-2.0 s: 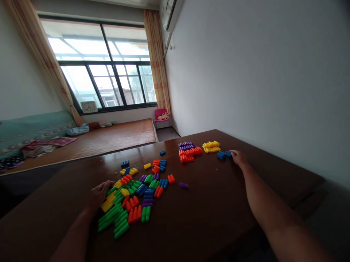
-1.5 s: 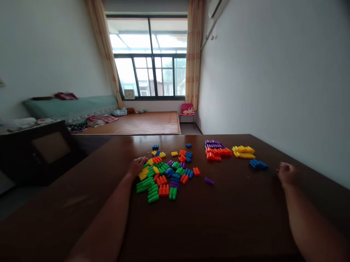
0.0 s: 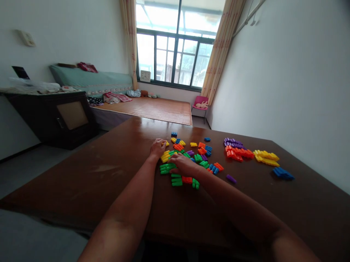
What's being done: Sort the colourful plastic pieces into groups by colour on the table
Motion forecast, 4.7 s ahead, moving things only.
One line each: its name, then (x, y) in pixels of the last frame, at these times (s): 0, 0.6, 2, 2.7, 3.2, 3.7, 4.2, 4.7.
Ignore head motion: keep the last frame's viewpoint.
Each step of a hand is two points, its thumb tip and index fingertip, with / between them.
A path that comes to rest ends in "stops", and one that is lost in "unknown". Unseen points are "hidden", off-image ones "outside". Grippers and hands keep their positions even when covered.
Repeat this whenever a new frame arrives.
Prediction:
green plastic block: hidden hidden (197, 148) (222, 149) (249, 171) (247, 167) stops
right hand: (171, 172)/(168, 165) (186, 159)/(184, 153) (196, 143)/(193, 143) (225, 154)/(224, 147) (252, 176)/(247, 165) (249, 172)/(245, 164) (242, 155)/(240, 152) (202, 165)/(202, 162)

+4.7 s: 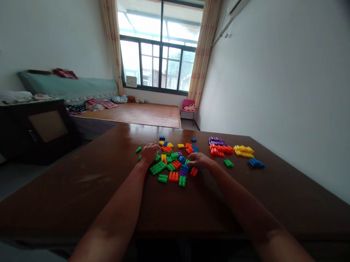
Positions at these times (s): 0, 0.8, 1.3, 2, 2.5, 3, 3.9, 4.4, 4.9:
green plastic block: (188, 162) (234, 163) stops
green plastic block: hidden hidden hidden hidden hidden hidden hidden (167, 153) (198, 148)
left hand: (155, 150)/(160, 150) (153, 149)/(157, 151) (162, 154)/(163, 151) (155, 153)/(160, 152) (155, 150)/(155, 147) (155, 147)/(157, 144) (157, 154)/(161, 153) (161, 149)/(164, 149) (160, 150)/(160, 145)
right hand: (187, 165)/(188, 161) (235, 165)/(232, 159) (238, 158)/(236, 153) (175, 154)/(174, 155) (158, 162)/(157, 154) (161, 154)/(160, 151) (166, 153)/(165, 151) (166, 158)/(167, 150) (197, 150)/(196, 145)

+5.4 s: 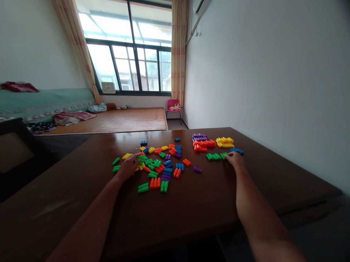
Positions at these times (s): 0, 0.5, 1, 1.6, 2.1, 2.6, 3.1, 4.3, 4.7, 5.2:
green plastic block: hidden hidden (158, 165) (179, 152) (214, 154) stops
blue plastic block: (167, 172) (167, 172) (167, 172) (167, 172) (167, 172) (167, 172) (167, 172) (248, 153) (247, 152) (243, 151)
left hand: (140, 159)/(142, 155) (141, 161)/(141, 157) (146, 164)/(148, 162) (143, 162)/(144, 163) stops
right hand: (224, 156)/(227, 157) (223, 150)/(223, 148) (184, 158)/(182, 155) (181, 156)/(177, 149) (215, 157)/(210, 151) (200, 154)/(195, 149) (172, 172)/(167, 169) (253, 157)/(252, 153) (248, 151)/(250, 151) (247, 150)/(245, 149)

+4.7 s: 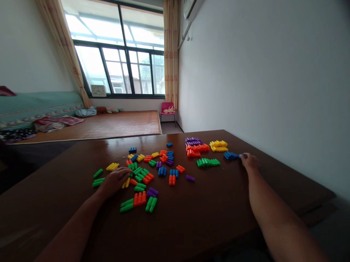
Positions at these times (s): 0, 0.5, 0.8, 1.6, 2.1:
blue plastic block: (162, 172) (162, 172) (162, 172) (169, 166) (235, 160)
right hand: (242, 155)/(245, 155) (241, 154)/(239, 153) (249, 152)/(248, 148) (166, 173)/(161, 165) (235, 163)/(240, 162)

